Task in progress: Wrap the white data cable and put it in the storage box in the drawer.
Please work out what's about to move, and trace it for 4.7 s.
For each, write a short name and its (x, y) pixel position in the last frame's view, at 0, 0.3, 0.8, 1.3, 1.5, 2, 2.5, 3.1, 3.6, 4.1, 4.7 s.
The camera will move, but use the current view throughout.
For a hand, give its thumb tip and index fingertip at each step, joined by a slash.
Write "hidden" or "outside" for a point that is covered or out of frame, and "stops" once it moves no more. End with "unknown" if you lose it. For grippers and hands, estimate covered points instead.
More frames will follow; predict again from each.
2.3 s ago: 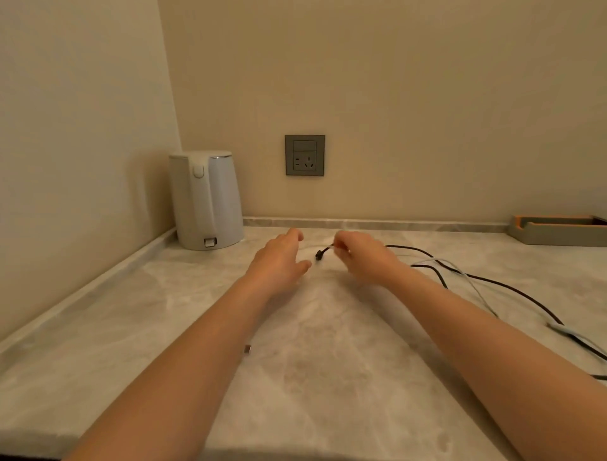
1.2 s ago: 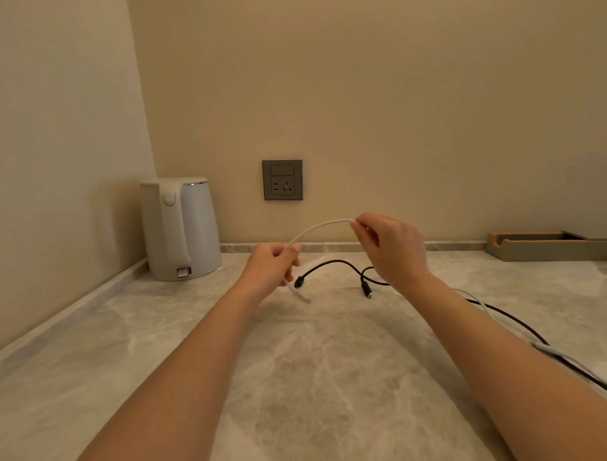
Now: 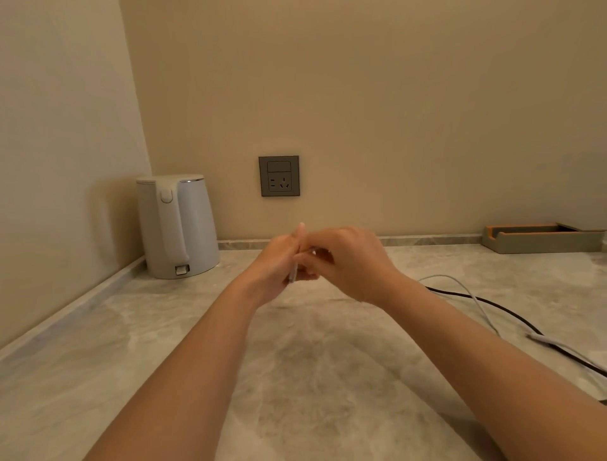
white data cable: (294, 271) (325, 237) (325, 265) (299, 276) (304, 283) (299, 270) (313, 268) (311, 247) (288, 269) (270, 267) (295, 265)
left hand: (306, 224)/(321, 254) (311, 218)/(322, 261) (312, 215)/(307, 242) (258, 209)/(289, 223) (257, 215)/(286, 225) (280, 220)/(304, 245) (312, 225)/(329, 277) (320, 229)/(314, 262) (252, 214)/(270, 231) (227, 218)/(263, 225) (293, 222)/(313, 260)
right hand: (294, 252)/(299, 255) (309, 240)/(319, 228) (319, 250)/(325, 283) (313, 302)/(296, 282) (321, 306)/(316, 310) (297, 266)/(296, 270) (314, 258)/(322, 245) (312, 234)/(335, 261) (284, 283)/(300, 277) (299, 278)/(293, 279) (298, 252)/(315, 238)

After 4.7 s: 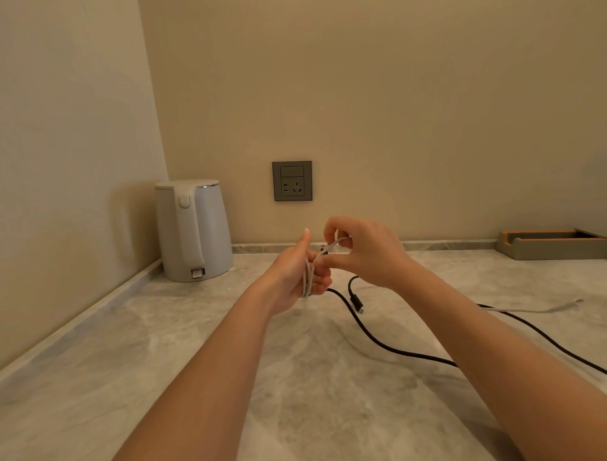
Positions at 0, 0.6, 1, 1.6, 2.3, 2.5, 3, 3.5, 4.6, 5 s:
white data cable: (310, 271) (317, 272) (327, 235) (322, 238) (304, 267) (295, 258) (269, 262) (268, 260) (271, 230) (268, 256)
left hand: (308, 228)/(328, 266) (338, 238)/(333, 269) (312, 233)/(310, 254) (325, 239)/(321, 260) (312, 240)/(341, 261) (295, 229)/(325, 243) (261, 235)/(281, 232) (256, 233)/(282, 236) (278, 212)/(289, 229) (242, 212)/(269, 216)
right hand: (314, 257)/(331, 244) (322, 234)/(334, 247) (338, 240)/(349, 266) (334, 241)/(336, 265) (340, 249)/(340, 261) (351, 246)/(355, 254) (402, 258)/(411, 263) (365, 227)/(354, 222) (317, 246)/(308, 259) (286, 291)/(281, 311)

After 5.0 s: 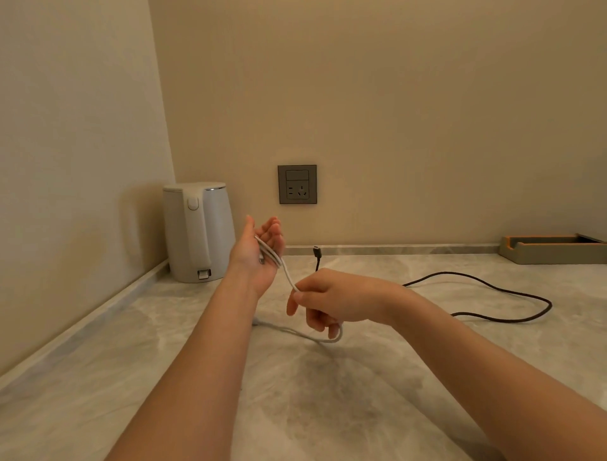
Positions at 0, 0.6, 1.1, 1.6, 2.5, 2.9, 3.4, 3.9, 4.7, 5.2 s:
white data cable: (276, 258) (312, 270) (320, 256) (330, 264) (312, 232) (310, 231) (292, 245) (341, 264) (295, 243) (336, 271)
left hand: (250, 214)/(277, 219) (316, 217)/(341, 269) (338, 214)/(329, 270) (328, 216)/(328, 262) (280, 206)/(299, 234) (288, 217)/(298, 235) (261, 217)/(277, 244) (338, 230)/(335, 263) (264, 220)/(278, 248) (331, 239)/(320, 268)
right hand: (293, 292)/(289, 311) (316, 244)/(323, 255) (320, 233)/(326, 255) (324, 236)/(327, 266) (333, 219)/(333, 247) (318, 250)/(316, 277) (293, 257)/(315, 272) (336, 231)/(355, 253) (294, 262)/(313, 275) (330, 250)/(344, 263)

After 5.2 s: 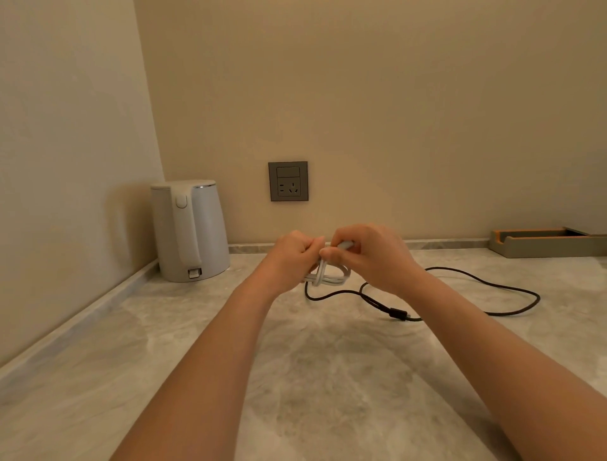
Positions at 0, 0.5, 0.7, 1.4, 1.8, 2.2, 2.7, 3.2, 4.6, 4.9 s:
white data cable: (326, 267) (317, 246) (313, 239) (327, 249) (323, 247) (316, 257) (331, 268) (317, 272) (418, 271) outside
left hand: (321, 236)/(310, 264) (325, 230)/(323, 253) (324, 235)/(317, 248) (308, 222)/(340, 259) (312, 224)/(330, 247) (312, 237)/(328, 259) (319, 242)/(348, 267) (305, 251)/(327, 277) (392, 249)/(399, 264) (561, 340)/(557, 353)
right hand: (319, 247)/(334, 259) (329, 220)/(319, 248) (334, 222)/(324, 245) (332, 246)/(340, 273) (331, 241)/(337, 243) (328, 245)/(326, 252) (330, 248)/(336, 260) (330, 269)/(322, 258) (409, 258)/(403, 250) (591, 351)/(555, 329)

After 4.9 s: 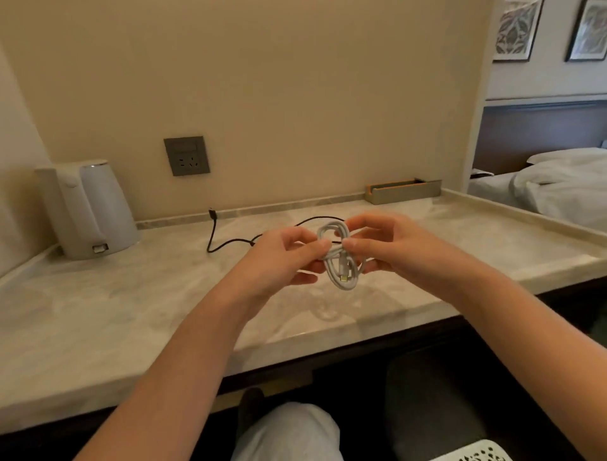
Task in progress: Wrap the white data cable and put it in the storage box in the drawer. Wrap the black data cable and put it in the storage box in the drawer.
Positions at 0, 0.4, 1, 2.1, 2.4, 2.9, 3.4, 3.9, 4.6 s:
white data cable: (339, 255) (468, 375) outside outside outside outside hidden hidden hidden
left hand: (330, 241)/(330, 249) (445, 353)/(441, 360) outside outside outside (438, 371)/(426, 370) (295, 284)/(292, 287) (241, 259)/(230, 238) (230, 241)/(216, 246)
right hand: (339, 243)/(331, 236) (460, 354)/(440, 341) outside outside outside (446, 350)/(439, 350) (298, 262)/(295, 266) (238, 231)/(233, 231) (244, 221)/(251, 234)

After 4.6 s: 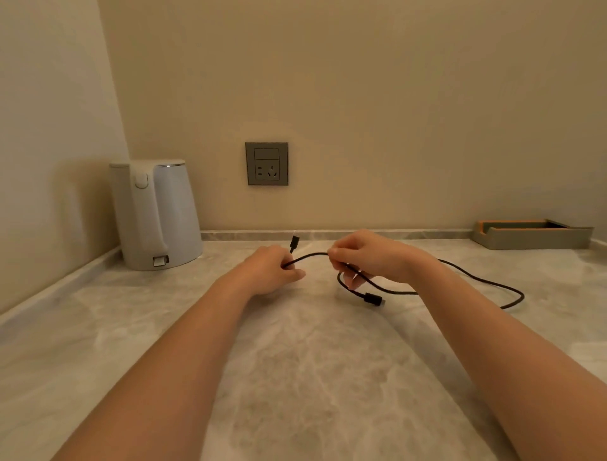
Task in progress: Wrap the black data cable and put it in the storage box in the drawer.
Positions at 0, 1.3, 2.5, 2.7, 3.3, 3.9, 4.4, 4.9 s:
black data cable: (379, 286) (306, 256) (345, 253) (335, 248) (279, 264) (330, 255) (329, 249) (283, 255)
left hand: (303, 270)/(286, 275) (248, 201)/(263, 201) (333, 222)/(328, 242) (332, 209)/(328, 229) (260, 207)/(273, 215) (328, 208)/(348, 259) (338, 211)/(344, 233) (254, 195)/(272, 200)
right hand: (328, 250)/(337, 270) (321, 265)/(322, 280) (334, 218)/(342, 228) (335, 228)/(331, 243) (290, 292)/(304, 302) (329, 222)/(341, 234) (339, 232)/(336, 253) (291, 284)/(292, 292)

